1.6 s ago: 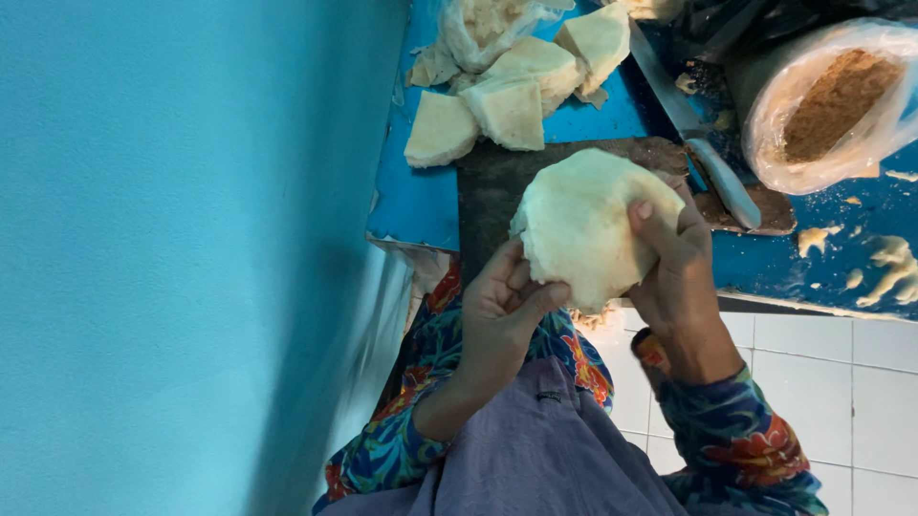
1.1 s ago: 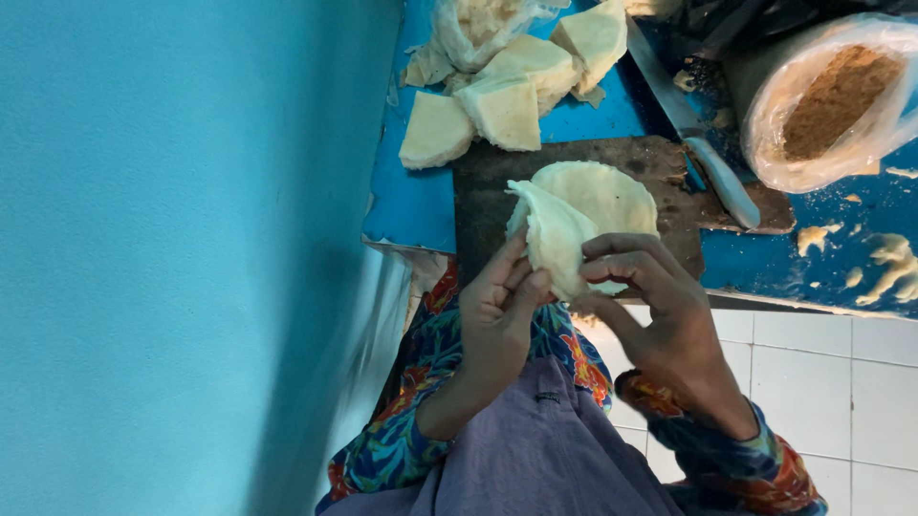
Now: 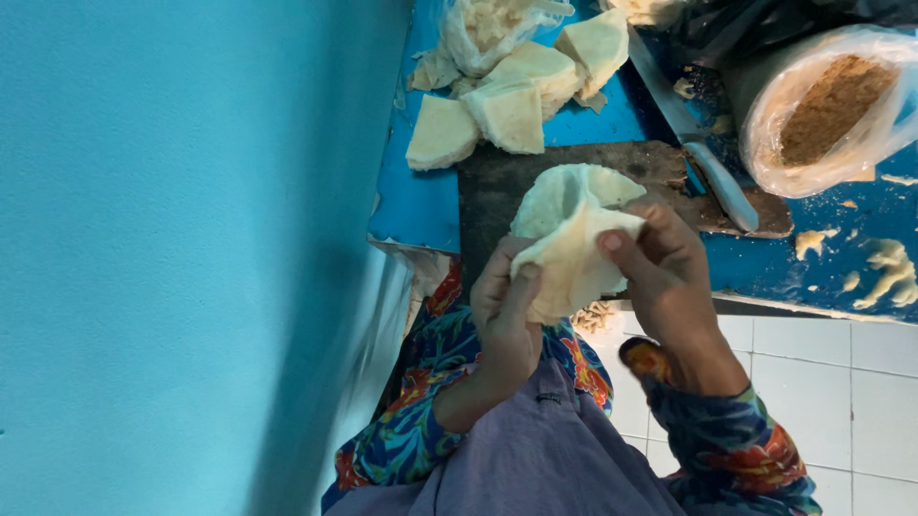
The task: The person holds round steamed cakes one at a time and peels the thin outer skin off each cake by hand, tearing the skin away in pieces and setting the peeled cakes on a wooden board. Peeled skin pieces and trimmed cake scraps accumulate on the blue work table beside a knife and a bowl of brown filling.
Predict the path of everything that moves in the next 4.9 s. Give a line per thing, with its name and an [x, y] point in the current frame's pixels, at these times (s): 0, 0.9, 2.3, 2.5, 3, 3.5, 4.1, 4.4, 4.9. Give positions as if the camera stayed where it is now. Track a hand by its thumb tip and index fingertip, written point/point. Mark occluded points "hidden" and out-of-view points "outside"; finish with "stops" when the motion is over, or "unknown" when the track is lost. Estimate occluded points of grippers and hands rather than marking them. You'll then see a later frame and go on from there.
thin bunch of pale round pastry skins: [552, 272] [534, 285] [428, 254] [492, 258] [602, 234] [571, 261] [569, 278] [582, 265] [559, 279]
thin round pastry skin: [602, 251] [620, 263] [593, 226] [590, 212] stops
left hand: [536, 260]/[551, 243] [518, 272]/[528, 257] [390, 265]/[395, 239] [454, 257]/[460, 234] [549, 279]/[561, 262] [568, 288]/[579, 276] [564, 276]/[561, 257] [580, 291]/[581, 267] [554, 276]/[559, 256]
right hand: [598, 240]/[604, 224] [616, 227]/[620, 223] [553, 292]/[558, 263] [588, 271]/[610, 219] [640, 213]/[641, 192] [602, 290]/[613, 268] [623, 257]/[624, 231] [595, 283]/[605, 246] [611, 280]/[616, 266]

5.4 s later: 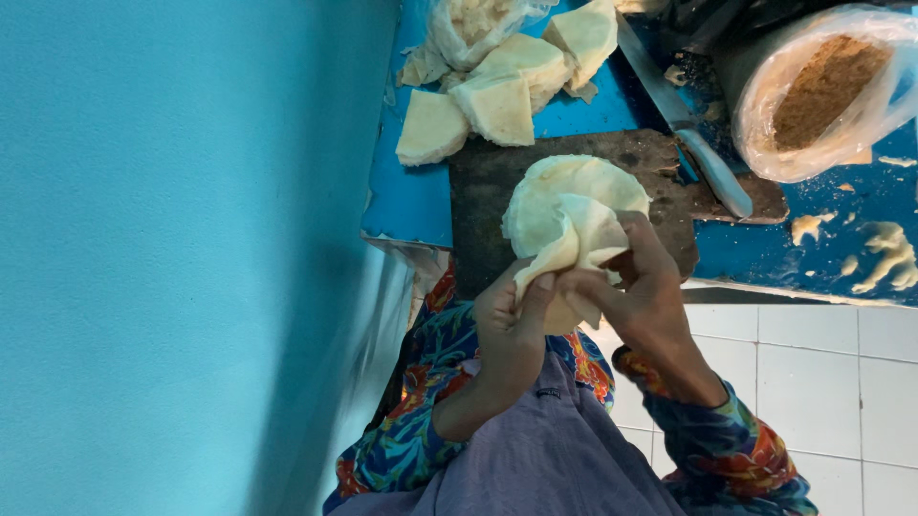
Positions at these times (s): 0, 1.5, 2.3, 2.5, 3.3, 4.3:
thin bunch of pale round pastry skins: [552, 265] [410, 243] [598, 233] [599, 226] [574, 212] [563, 214]
thin round pastry skin: [598, 241] [585, 218] [530, 196] stops
left hand: [545, 279]/[559, 259] [378, 264]/[382, 238] [540, 281]/[544, 233] [547, 279]/[544, 239] [584, 257]/[572, 220] [560, 249]/[549, 214]
right hand: [574, 274]/[593, 226] [612, 270]/[580, 238] [649, 190]/[636, 163] [647, 193]/[636, 164] [601, 254]/[599, 247] [585, 267]/[592, 237]

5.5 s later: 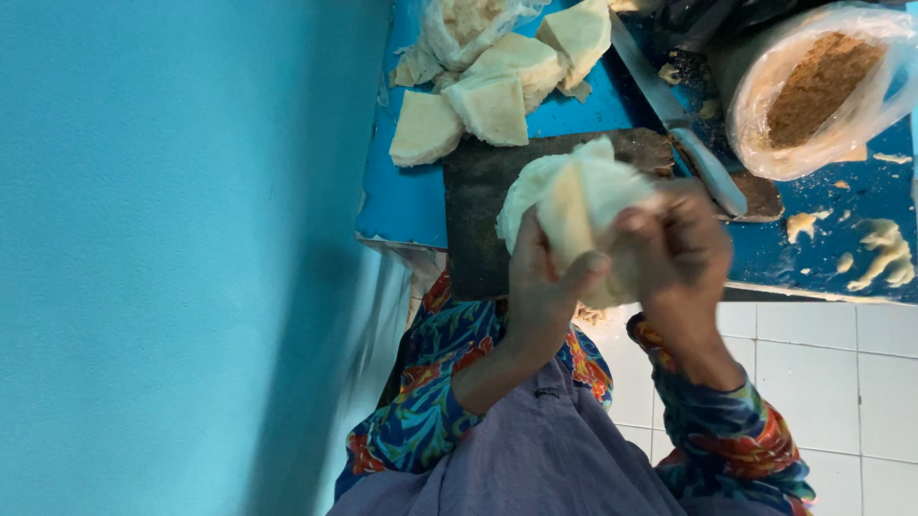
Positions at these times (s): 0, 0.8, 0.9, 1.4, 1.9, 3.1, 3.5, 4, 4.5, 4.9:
thin bunch of pale round pastry skins: [574, 222] [561, 241] [544, 232] [377, 226] [410, 223] [438, 209] [422, 218] [424, 219] [594, 198] [553, 223]
thin round pastry skin: [620, 208] [632, 233] [650, 221] [582, 207] [578, 211] [573, 219] [572, 219] [564, 219] [568, 210] [571, 201]
left hand: [593, 251]/[578, 208] [560, 234]/[572, 221] [524, 227]/[536, 213] [347, 243]/[356, 213] [384, 232]/[391, 208] [413, 217]/[419, 190] [392, 223]/[395, 193] [392, 226]/[401, 196] [511, 242]/[527, 208] [533, 239]/[538, 219]
right hand: [639, 212]/[641, 215] [632, 209]/[629, 207] [686, 191]/[668, 180] [595, 232]/[569, 212] [555, 270]/[547, 238] [596, 205]/[586, 180] [560, 178]/[558, 166] [566, 175]/[559, 149] [632, 164]/[626, 138] [570, 256]/[598, 213]

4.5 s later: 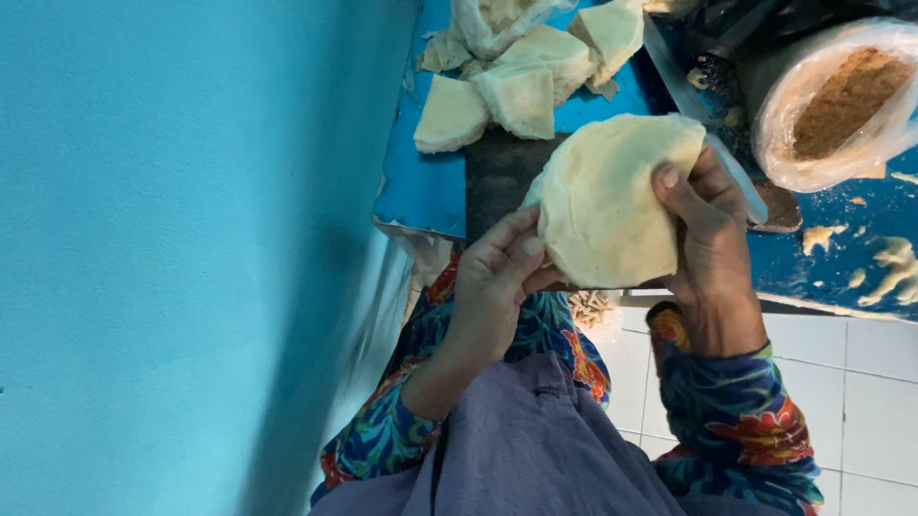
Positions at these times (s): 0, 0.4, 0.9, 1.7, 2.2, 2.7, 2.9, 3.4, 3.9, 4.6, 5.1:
thin bunch of pale round pastry skins: [617, 201] [572, 223] [556, 243] [573, 241] [570, 234] [583, 252] [569, 242] [582, 263] [590, 276] [556, 264] [468, 263]
thin round pastry skin: hidden hidden hidden hidden hidden hidden hidden hidden [628, 255] [656, 251] [706, 225]
left hand: [529, 239]/[546, 206] [549, 238]/[555, 218] [549, 242]/[549, 226] [562, 267]/[573, 233] [569, 270]/[567, 216] [572, 268]/[568, 221] [577, 270]/[573, 230] [577, 256]/[578, 236] [584, 259]/[579, 244] [517, 258]/[527, 248] [493, 239]/[482, 190]
right hand: [659, 169]/[654, 142] [588, 258]/[621, 216] [571, 276]/[581, 245] [609, 261]/[617, 250] [597, 282]/[608, 271] [629, 260]/[634, 246] [592, 289]/[611, 263] [619, 258]/[614, 236] [621, 265]/[624, 251] [672, 218]/[659, 202] [699, 194]/[691, 176]

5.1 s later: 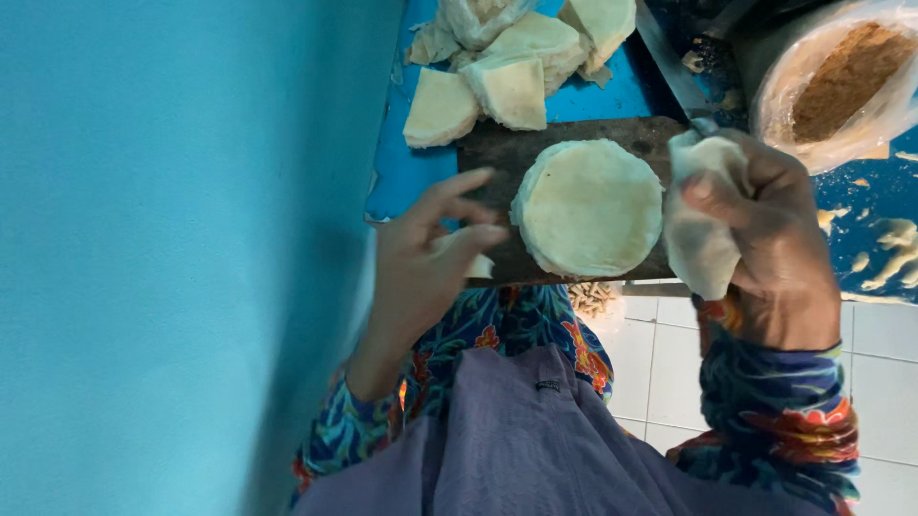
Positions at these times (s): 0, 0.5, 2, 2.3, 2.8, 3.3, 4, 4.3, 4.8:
thin bunch of pale round pastry skins: [462, 258] hidden [603, 244] [630, 230] [611, 198] [590, 212] [606, 213] [619, 229] [612, 225]
thin round pastry skin: [703, 212] [646, 136] [622, 168] stops
left hand: [486, 233]/[474, 183] [577, 150]/[573, 144] [572, 236]/[584, 200] [558, 244]/[575, 220] [530, 204]/[551, 164] [562, 226]/[576, 186] [592, 229]/[602, 220] [605, 240]/[612, 209] [610, 234]/[610, 191]
right hand: [696, 180]/[688, 162] [658, 130]/[670, 133] [665, 199]/[666, 195] [694, 178]/[696, 173] [691, 161]/[681, 159] [671, 204]/[721, 161] [615, 256]/[633, 232] [640, 243]/[633, 227] [629, 265]/[622, 223]

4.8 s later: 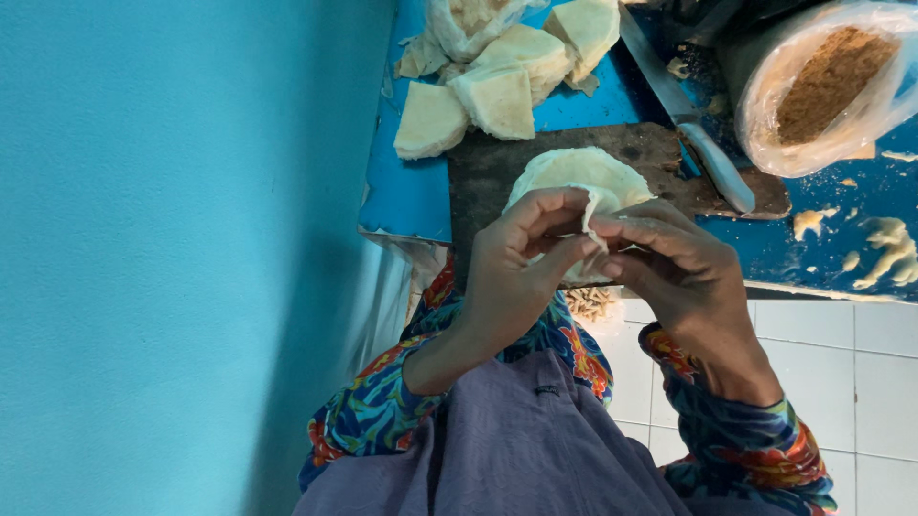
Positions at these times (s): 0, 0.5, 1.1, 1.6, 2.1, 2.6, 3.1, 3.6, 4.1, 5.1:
thin bunch of pale round pastry skins: [591, 232] [592, 228] [582, 230] [555, 225] [544, 241] [490, 226] [435, 213] [460, 230] [555, 258] [585, 214]
thin round pastry skin: hidden hidden [632, 227] [628, 228] [602, 245] [652, 222] [582, 201] [583, 207] [585, 170] hidden
left hand: [589, 241]/[588, 199] [574, 233]/[584, 183] [555, 212]/[562, 190] [530, 202]/[539, 202] [554, 205]/[561, 189] [426, 199]/[442, 188] [459, 215]/[440, 185] [502, 225]/[480, 196] [579, 218]/[563, 175] [547, 206]/[538, 167]
right hand: [609, 270]/[600, 230] [626, 243]/[623, 214] [659, 192]/[664, 184] [667, 201]/[669, 190] [598, 217]/[583, 187] [741, 190]/[706, 184] [587, 208]/[576, 197] [569, 266]/[563, 247] [607, 218]/[602, 208] [615, 189]/[614, 160]

